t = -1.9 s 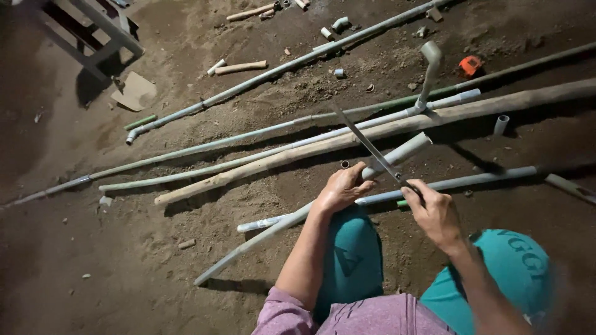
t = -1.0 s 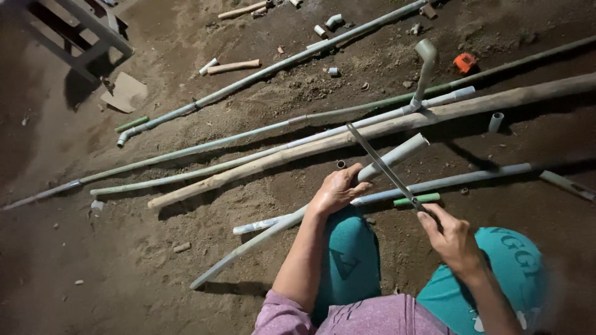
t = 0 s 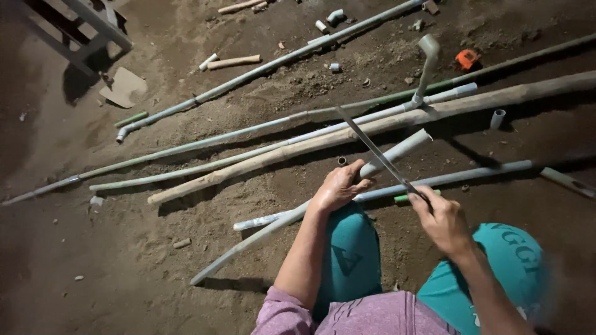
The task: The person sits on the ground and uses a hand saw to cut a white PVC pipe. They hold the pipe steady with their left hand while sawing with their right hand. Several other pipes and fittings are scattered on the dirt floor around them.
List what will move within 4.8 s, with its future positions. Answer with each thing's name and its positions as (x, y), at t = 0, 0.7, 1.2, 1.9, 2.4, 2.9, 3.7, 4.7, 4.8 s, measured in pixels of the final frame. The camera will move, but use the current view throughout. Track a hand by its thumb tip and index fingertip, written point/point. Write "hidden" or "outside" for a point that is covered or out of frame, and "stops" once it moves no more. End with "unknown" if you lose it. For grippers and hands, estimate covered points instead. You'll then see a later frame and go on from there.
small hand saw with a thin metal blade: (380, 156) (393, 169) (384, 159) (396, 171) (392, 167) (387, 163) (391, 166) (398, 174) (394, 171)
right hand: (412, 196)/(413, 192) (424, 216)/(426, 208) (416, 201)/(416, 194) (433, 218)/(433, 212) (427, 215)/(426, 206) (418, 205)/(419, 199) (424, 212)/(425, 206) (433, 227)/(434, 214) (429, 220)/(426, 209)

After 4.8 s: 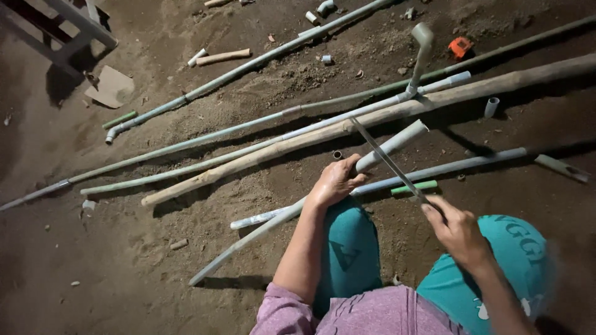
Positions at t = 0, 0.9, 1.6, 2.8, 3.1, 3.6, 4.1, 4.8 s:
small hand saw with a thin metal blade: (391, 165) (384, 158) (394, 167) (391, 167) (376, 152) (375, 151) (375, 152) (384, 159)
right hand: (428, 213)/(424, 202) (417, 198)/(417, 192) (433, 214)/(431, 209) (427, 212)/(427, 206) (410, 191)/(411, 186) (408, 191)/(409, 184) (408, 191)/(411, 184) (413, 197)/(415, 191)

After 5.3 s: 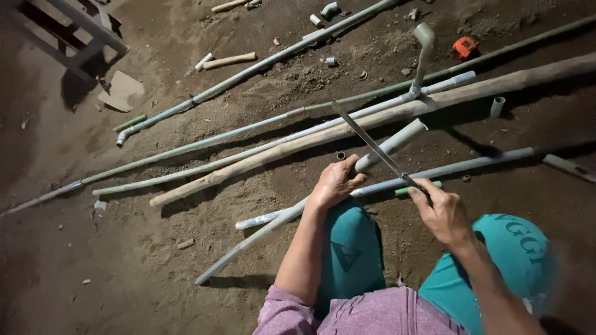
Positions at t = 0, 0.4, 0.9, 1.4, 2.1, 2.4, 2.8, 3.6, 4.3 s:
small hand saw with a thin metal blade: (379, 151) (378, 150) (436, 180) (398, 144) (373, 142) (378, 149) (371, 142) (384, 160) (372, 144)
right hand: (412, 190)/(412, 184) (414, 190)/(415, 182) (440, 198)/(428, 195) (426, 187)/(417, 180) (407, 181)/(406, 178) (414, 189)/(412, 184) (399, 178)/(398, 173) (415, 202)/(417, 197) (402, 180)/(401, 178)

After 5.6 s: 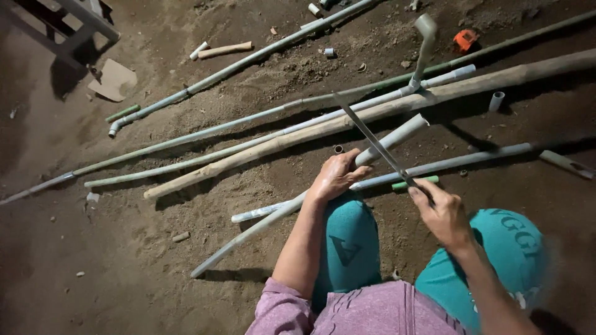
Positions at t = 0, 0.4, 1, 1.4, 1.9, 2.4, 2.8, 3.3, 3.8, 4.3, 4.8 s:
right hand: (413, 190)/(414, 184) (406, 180)/(405, 176) (408, 184)/(406, 180) (402, 178)/(404, 173) (404, 180)/(403, 175) (408, 183)/(408, 177) (419, 196)/(416, 191) (420, 201)/(419, 195) (419, 197)/(416, 191) (416, 192)/(415, 187) (414, 192)/(416, 187)

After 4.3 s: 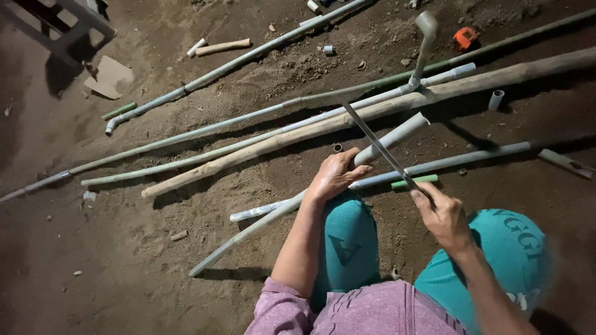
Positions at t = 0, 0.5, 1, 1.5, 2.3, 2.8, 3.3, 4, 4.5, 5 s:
small hand saw with a thin metal blade: (384, 151) (382, 151) (381, 148) (375, 142) (383, 153) (393, 159) (388, 146) (372, 136) stops
right hand: (415, 193)/(414, 188) (414, 193)/(415, 187) (413, 192)/(413, 187) (408, 184)/(409, 177) (417, 197)/(415, 191) (429, 204)/(423, 201) (422, 193)/(416, 193) (407, 178)/(404, 176) (402, 176)/(400, 174) (395, 170)/(396, 167)

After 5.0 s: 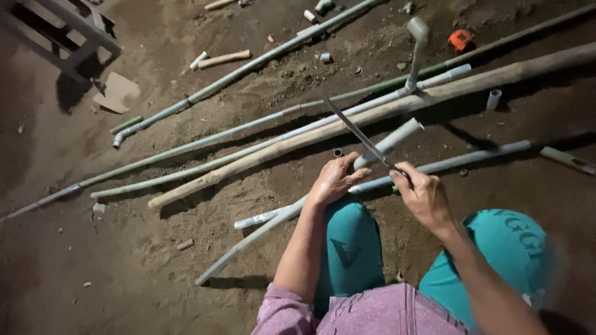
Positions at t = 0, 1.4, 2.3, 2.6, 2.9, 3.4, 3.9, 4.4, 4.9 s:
small hand saw with a thin metal blade: (367, 142) (376, 153) (379, 157) (370, 148) (380, 156) (377, 154) (371, 150) (369, 146) (366, 142)
right hand: (394, 175)/(395, 172) (412, 195)/(414, 192) (415, 196)/(414, 190) (405, 184)/(404, 181) (418, 200)/(418, 193) (412, 194)/(412, 188) (406, 190)/(406, 183) (405, 184)/(404, 180) (398, 181)/(399, 175)

